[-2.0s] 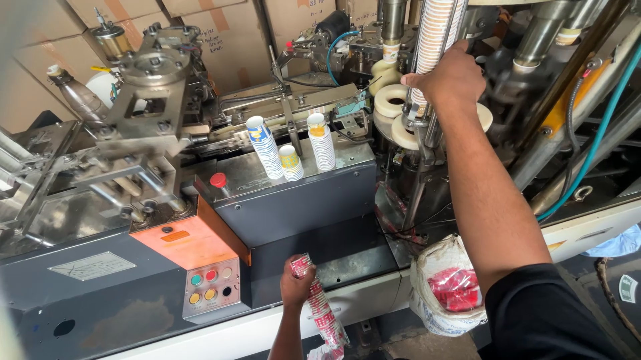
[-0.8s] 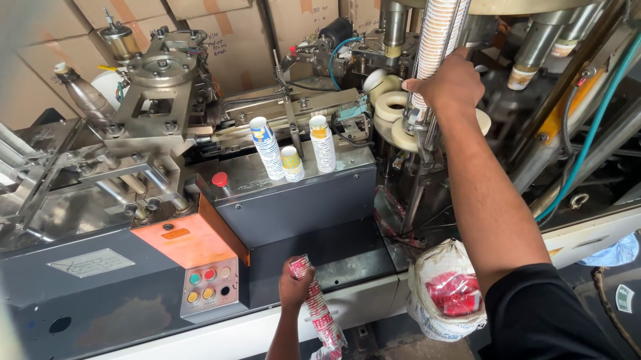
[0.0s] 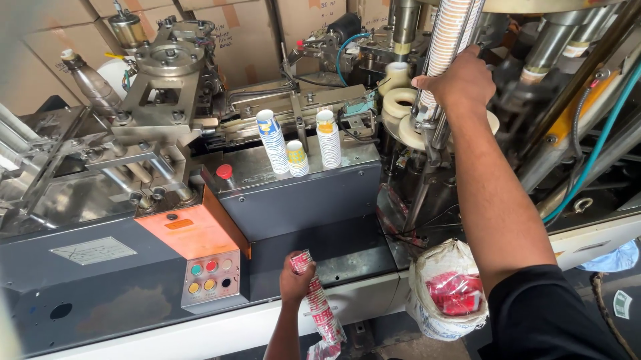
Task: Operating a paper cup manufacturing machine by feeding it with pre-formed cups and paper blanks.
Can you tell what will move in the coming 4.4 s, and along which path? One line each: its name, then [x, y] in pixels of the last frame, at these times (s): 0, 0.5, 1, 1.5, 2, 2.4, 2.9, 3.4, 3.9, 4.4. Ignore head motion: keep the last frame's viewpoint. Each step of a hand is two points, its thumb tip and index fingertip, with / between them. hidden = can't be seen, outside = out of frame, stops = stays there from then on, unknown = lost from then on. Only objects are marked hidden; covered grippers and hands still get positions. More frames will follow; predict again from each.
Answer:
tall stack of white paper cups: [445, 42] [445, 43] [449, 37] [454, 30] [457, 25] [451, 46] [434, 59] [443, 50] [461, 42] [444, 52]
red-printed plastic cup sleeve: [320, 306] [321, 306] [319, 306] [314, 298] [298, 293] [292, 287] [287, 290] [279, 287] [279, 294] [282, 298]
left hand: [314, 263]/[300, 253] [314, 263]/[300, 253] [313, 263]/[299, 253] [311, 263]/[296, 250] [287, 264]/[286, 256] [286, 256]/[289, 254] [273, 252]/[284, 249] [282, 252]/[284, 253] [285, 267]/[285, 262] [286, 268]/[286, 262]
right hand: [414, 86]/[467, 59] [415, 84]/[468, 58] [415, 85]/[470, 59] [414, 83]/[473, 55] [417, 83]/[473, 47] [420, 84]/[466, 57] [416, 62]/[454, 49] [415, 73]/[466, 40] [421, 88]/[475, 55] [420, 70]/[463, 41]

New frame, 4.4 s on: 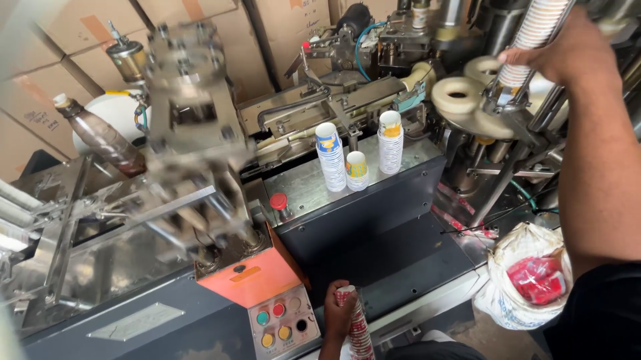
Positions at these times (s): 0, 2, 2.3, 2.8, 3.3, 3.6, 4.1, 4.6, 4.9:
tall stack of white paper cups: [534, 35] hidden [532, 69] [534, 27] [448, 78] [387, 114] [373, 239] [449, 295] [419, 341]
red-printed plastic cup sleeve: [358, 325] outside [352, 338] [346, 327] [341, 318] [339, 307] outside outside outside
left hand: [356, 291]/[350, 283] [339, 313]/[329, 299] [351, 301]/[342, 290] [345, 298]/[335, 286] [338, 289]/[330, 280] [346, 296]/[328, 284] [383, 339]/[352, 319] outside/[375, 348] outside/[384, 349]

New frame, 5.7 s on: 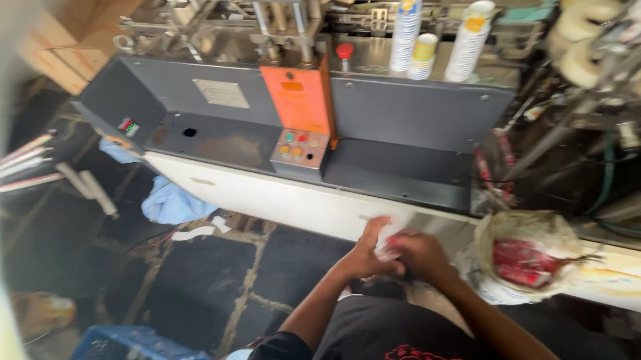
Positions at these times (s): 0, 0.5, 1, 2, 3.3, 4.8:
red-printed plastic cup sleeve: [389, 248] [386, 252] [387, 249] [365, 235] [393, 241] [68, 189]
left hand: [398, 271]/[390, 225] [386, 244]/[382, 252] [380, 232]/[393, 243] [401, 244]/[398, 247] [393, 240]/[398, 241] [111, 256]/[96, 257]
right hand: [394, 246]/[388, 243] [406, 225]/[399, 228] [391, 259]/[385, 255] [408, 245]/[402, 244] [398, 242]/[398, 235] [117, 233]/[124, 235]

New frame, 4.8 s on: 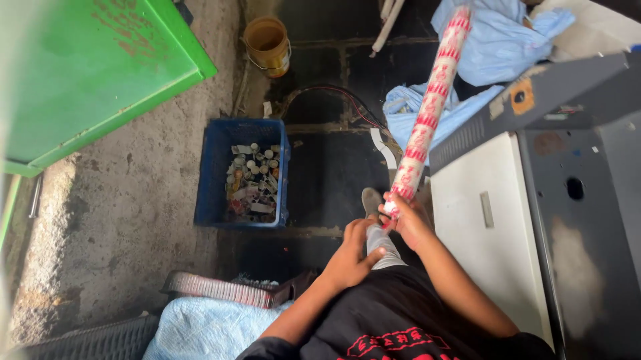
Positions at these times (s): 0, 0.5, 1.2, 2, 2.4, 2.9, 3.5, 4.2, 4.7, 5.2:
red-printed plastic cup sleeve: [431, 110] [386, 125] hidden hidden hidden hidden [342, 60] [342, 60] hidden hidden
dark woven mat piece: hidden outside outside [75, 189] [250, 115] [282, 108] [264, 123] hidden hidden hidden
stack of curved paper blanks: hidden hidden hidden hidden [78, 189] [86, 211] [93, 222] [87, 210] [63, 164] [219, 252]
left hand: [386, 252]/[376, 221] [301, 217]/[291, 219] [286, 186]/[275, 195] [178, 189]/[175, 183] [122, 178]/[104, 184] [116, 189]/[76, 219] [128, 207]/[79, 226] [122, 199]/[72, 214] [68, 167]/[63, 162] [226, 254]/[208, 258]
right hand: [397, 195]/[394, 190] [393, 122]/[388, 129] [344, 120]/[341, 114] [217, 164]/[212, 158] [233, 69]/[229, 82] [277, 89]/[278, 90] [261, 104]/[262, 101] [305, 170]/[311, 170] unknown

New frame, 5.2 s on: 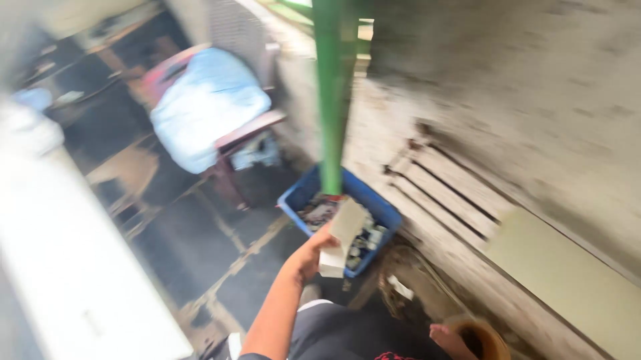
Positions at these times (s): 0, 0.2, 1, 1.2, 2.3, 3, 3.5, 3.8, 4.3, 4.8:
stack of curved paper blanks: [343, 236] [298, 298] outside outside outside outside outside stops
left hand: [335, 241]/[347, 221] [291, 308]/[294, 274] outside outside outside outside outside outside outside outside
right hand: [432, 350]/[430, 343] [395, 289]/[394, 289] outside outside outside outside outside outside outside outside

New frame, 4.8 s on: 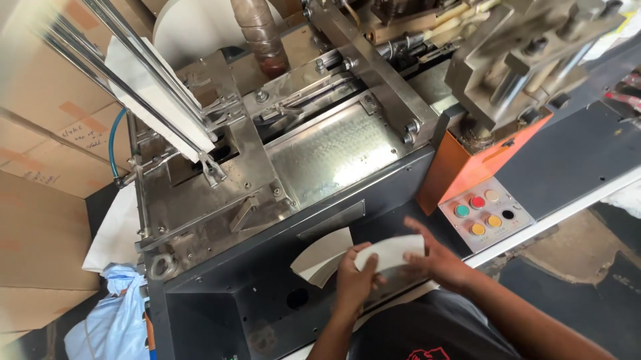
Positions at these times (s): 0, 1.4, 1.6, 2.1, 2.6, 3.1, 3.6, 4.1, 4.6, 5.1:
stack of curved paper blanks: [320, 256] [323, 261] [332, 265] [310, 269] [310, 269] [310, 269] [337, 262] [344, 264] [349, 261] [355, 257]
thin bunch of curved paper blanks: [391, 251] [395, 233] stops
thin bunch of curved paper blanks: hidden hidden hidden [357, 214] [366, 195] [382, 260] [391, 243] [413, 227] stops
thin bunch of curved paper blanks: hidden hidden hidden hidden hidden hidden hidden hidden [350, 254] [360, 207]
left hand: [378, 255]/[371, 245] [334, 274]/[308, 238] [324, 270]/[317, 243] [346, 229]/[341, 195] [358, 220]/[351, 183] [370, 260]/[368, 254] [351, 263]/[347, 249] [330, 287]/[326, 261] [334, 265]/[328, 237] [349, 224]/[342, 193]
right hand: [397, 262]/[394, 223] [345, 270]/[331, 250] [340, 257]/[330, 248] [387, 213]/[358, 188] [378, 207]/[366, 177] [400, 276]/[397, 226] [378, 255]/[390, 230] [351, 274]/[340, 266] [370, 256]/[346, 244] [380, 225]/[360, 199]

